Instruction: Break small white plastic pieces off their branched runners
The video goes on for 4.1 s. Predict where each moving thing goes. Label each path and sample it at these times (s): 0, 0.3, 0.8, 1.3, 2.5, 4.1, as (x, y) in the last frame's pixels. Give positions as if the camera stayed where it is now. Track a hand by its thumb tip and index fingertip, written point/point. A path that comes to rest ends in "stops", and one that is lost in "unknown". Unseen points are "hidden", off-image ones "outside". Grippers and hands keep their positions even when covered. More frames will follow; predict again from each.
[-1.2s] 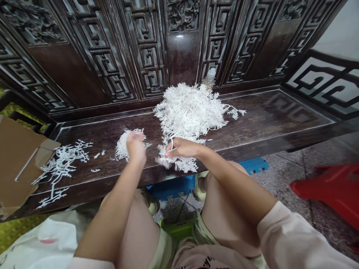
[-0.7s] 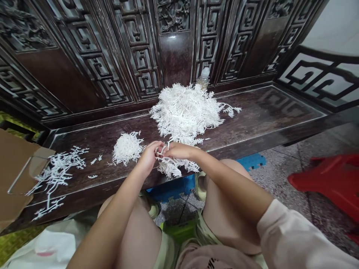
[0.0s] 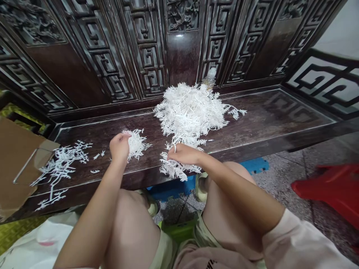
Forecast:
white plastic branched runner with leafy pieces: (177, 164) (176, 158) stops
left hand: (131, 135)/(134, 136) (133, 140)/(130, 139) (168, 147)/(167, 150) (161, 141)/(163, 141) (161, 141)/(161, 147) (162, 141)/(163, 146)
right hand: (169, 156)/(175, 161) (167, 148)/(169, 152) (165, 141)/(166, 142) (162, 146)/(164, 143) (164, 144)/(169, 145) (165, 145)/(171, 148)

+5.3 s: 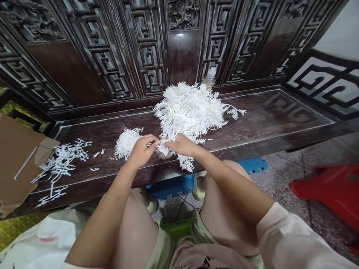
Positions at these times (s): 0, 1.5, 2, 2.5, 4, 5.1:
left hand: (161, 140)/(161, 144) (119, 145)/(117, 143) (163, 140)/(163, 144) (166, 143)/(166, 148) (150, 136)/(151, 137) (130, 140)/(130, 141)

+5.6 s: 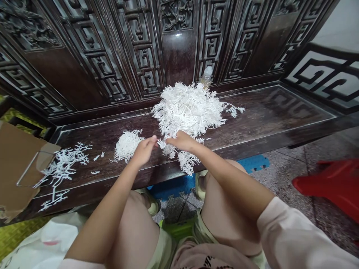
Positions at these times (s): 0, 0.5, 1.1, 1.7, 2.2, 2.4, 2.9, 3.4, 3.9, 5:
white plastic branched runner with leafy pieces: (181, 155) (180, 153) (176, 153) (172, 151) (173, 152) (171, 152) (174, 146) (173, 146) (177, 156) (177, 158)
left hand: (155, 138)/(158, 143) (160, 139)/(161, 140) (160, 141)/(158, 141) (147, 135)/(141, 132) (162, 142)/(159, 145) (159, 141)/(156, 142) (155, 140)/(154, 140) (153, 140)/(155, 142) (157, 143)/(159, 143) (160, 145)/(159, 143)
right hand: (166, 140)/(172, 142) (168, 135)/(171, 138) (165, 135)/(170, 139) (162, 136)/(163, 139) (161, 137)/(162, 138) (161, 137)/(163, 139) (187, 130)/(187, 130) (187, 123)/(200, 113) (160, 140)/(159, 138) (160, 145)/(160, 146)

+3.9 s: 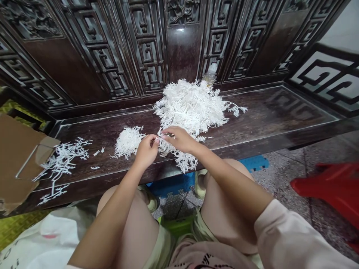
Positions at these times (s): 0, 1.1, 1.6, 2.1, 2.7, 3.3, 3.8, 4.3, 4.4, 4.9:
white plastic branched runner with leafy pieces: (178, 153) (179, 156) (180, 156) (180, 151) (176, 156) (178, 157) (176, 156) (181, 152) (184, 145) (177, 152)
left hand: (159, 140)/(160, 140) (162, 143)/(161, 141) (158, 141)/(161, 143) (116, 146)/(115, 147) (133, 144)/(134, 141) (166, 140)/(167, 148) (159, 139)/(157, 148) (137, 136)/(139, 143) (129, 135)/(132, 142) (139, 140)/(137, 139)
right hand: (163, 137)/(161, 135) (162, 142)/(162, 143) (164, 142)/(165, 146) (174, 130)/(176, 137) (162, 138)/(163, 140) (162, 138)/(163, 139) (162, 141)/(165, 142) (181, 129)/(177, 129) (186, 122)/(185, 123) (165, 138)/(169, 141)

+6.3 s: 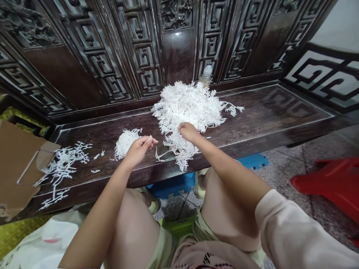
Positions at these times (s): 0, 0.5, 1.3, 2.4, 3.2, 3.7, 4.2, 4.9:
left hand: (153, 139)/(157, 145) (140, 139)/(142, 137) (160, 140)/(161, 144) (134, 141)/(129, 137) (164, 144)/(162, 150) (147, 141)/(146, 146) unknown
right hand: (180, 129)/(178, 131) (169, 135)/(170, 139) (162, 138)/(165, 143) (163, 135)/(167, 138) (167, 139)/(165, 140) (173, 130)/(174, 133) (162, 139)/(164, 142) (161, 138)/(164, 134)

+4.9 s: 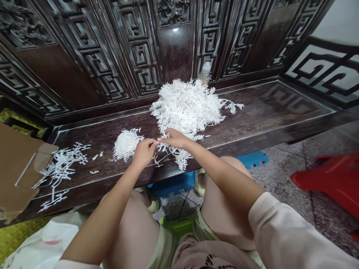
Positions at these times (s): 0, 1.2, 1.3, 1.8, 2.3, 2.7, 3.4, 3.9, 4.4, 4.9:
white plastic branched runner with leafy pieces: (174, 153) (180, 151) (182, 151) (175, 154) (177, 154) (178, 154) (176, 154) (179, 155) (175, 154) (175, 152)
left hand: (158, 142)/(159, 146) (110, 139)/(114, 143) (112, 148)/(114, 150) (126, 145)/(125, 143) (164, 136)/(164, 135) (163, 139)/(164, 141) (160, 138)/(158, 142) (118, 136)/(123, 138) (129, 136)/(120, 134) (160, 139)/(161, 143)
right hand: (159, 138)/(162, 134) (170, 129)/(172, 134) (171, 125)/(171, 129) (161, 141)/(158, 144) (163, 141)/(163, 144) (164, 143)/(163, 146) (162, 139)/(164, 146) (171, 134)/(172, 140) (160, 139)/(160, 139) (164, 137)/(160, 127)

